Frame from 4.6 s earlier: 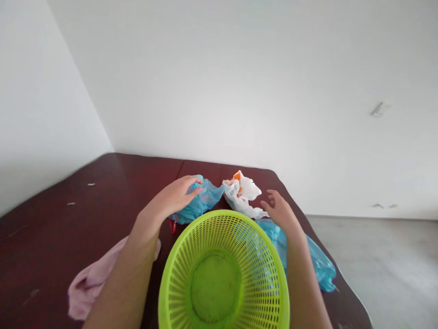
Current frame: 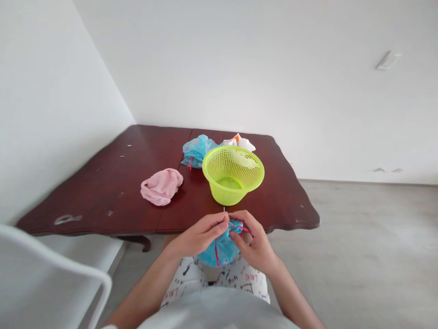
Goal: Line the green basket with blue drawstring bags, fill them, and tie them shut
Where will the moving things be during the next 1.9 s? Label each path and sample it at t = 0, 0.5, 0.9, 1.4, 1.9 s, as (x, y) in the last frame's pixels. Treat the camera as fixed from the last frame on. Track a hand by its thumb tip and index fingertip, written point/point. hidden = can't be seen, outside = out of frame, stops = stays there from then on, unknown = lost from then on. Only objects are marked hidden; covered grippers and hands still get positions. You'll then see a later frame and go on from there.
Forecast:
blue plastic bag with red drawstring: (222, 247) (224, 239) (223, 227) (223, 244) (243, 252)
left hand: (231, 224)/(222, 234) (204, 233)/(208, 229) (195, 210)/(197, 206) (209, 240)/(205, 231) (184, 217)/(188, 211)
right hand: (232, 231)/(230, 218) (251, 222)/(245, 221) (265, 221)/(261, 214) (257, 231)/(247, 220) (293, 251)/(276, 245)

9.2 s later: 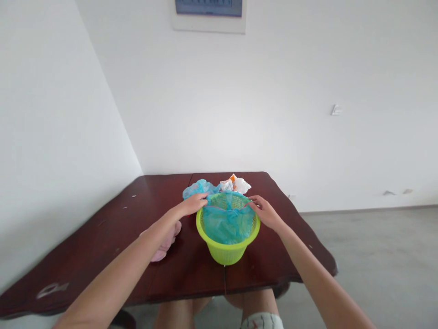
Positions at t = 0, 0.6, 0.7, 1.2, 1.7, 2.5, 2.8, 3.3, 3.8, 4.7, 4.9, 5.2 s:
blue plastic bag with red drawstring: (228, 219) (227, 222) (227, 223) (230, 226) (227, 232) (224, 226) (225, 227) (226, 229) (220, 225) (224, 230) (225, 229) (221, 234)
right hand: (250, 204)/(247, 201) (262, 222)/(263, 223) (263, 223)/(264, 222) (271, 233)/(273, 232) (270, 239)/(265, 235) (260, 243)/(254, 245) (258, 243)/(253, 249) (259, 241)/(253, 244) (247, 243)/(236, 230) (245, 240)/(240, 223) (241, 236)/(236, 230) (223, 231)/(215, 223)

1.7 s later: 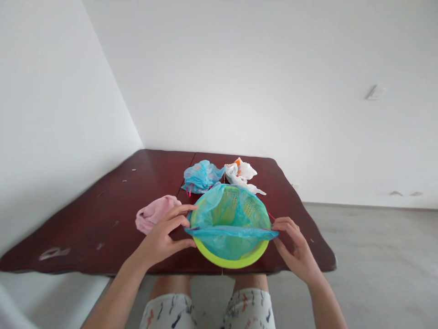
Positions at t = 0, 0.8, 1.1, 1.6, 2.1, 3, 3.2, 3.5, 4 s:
blue plastic bag with red drawstring: (231, 224) (228, 217) (229, 218) (229, 218) (224, 218) (228, 222) (228, 219) (223, 223) (224, 219)
left hand: (196, 243)/(188, 232) (197, 243)/(200, 219) (198, 256)/(204, 231) (194, 242)/(203, 237) (192, 208)/(194, 198) (218, 209)/(224, 204) (226, 237)/(225, 228) unknown
right hand: (277, 236)/(273, 232) (266, 239)/(260, 241) (264, 238)/(257, 244) (263, 235)/(256, 236) (252, 239)/(242, 225) (250, 234)/(246, 216) (245, 230)/(241, 222) (226, 220)/(217, 210) unknown

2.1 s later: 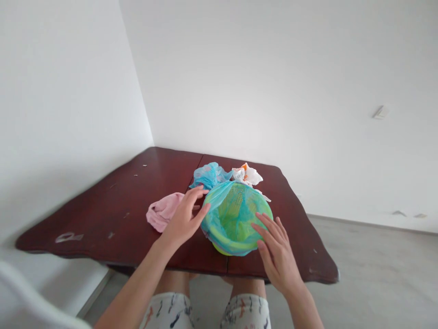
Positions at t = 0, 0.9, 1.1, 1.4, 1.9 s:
left hand: (206, 205)/(207, 196) (230, 209)/(235, 205) (234, 238)/(232, 229) unknown
right hand: (262, 241)/(253, 226) (258, 237)/(256, 219) (255, 232)/(250, 224) (234, 221)/(226, 211) unknown

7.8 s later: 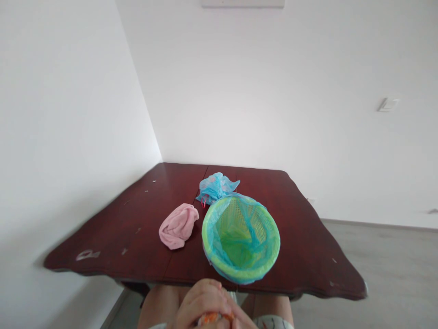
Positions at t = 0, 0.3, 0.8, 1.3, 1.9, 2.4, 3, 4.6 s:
blue plastic bag with red drawstring: (241, 238) (241, 238) (241, 238) (241, 238) (240, 230) (234, 232) (233, 234) (235, 227)
white and orange plastic bag: (212, 320) (222, 282) (233, 237) stops
right hand: (229, 311)/(221, 294) (258, 325)/(213, 293) (294, 278)/(278, 281) (265, 266)/(274, 238) (259, 271)/(259, 257) (245, 273)/(237, 269) (254, 268)/(251, 270) (288, 205)/(280, 203)

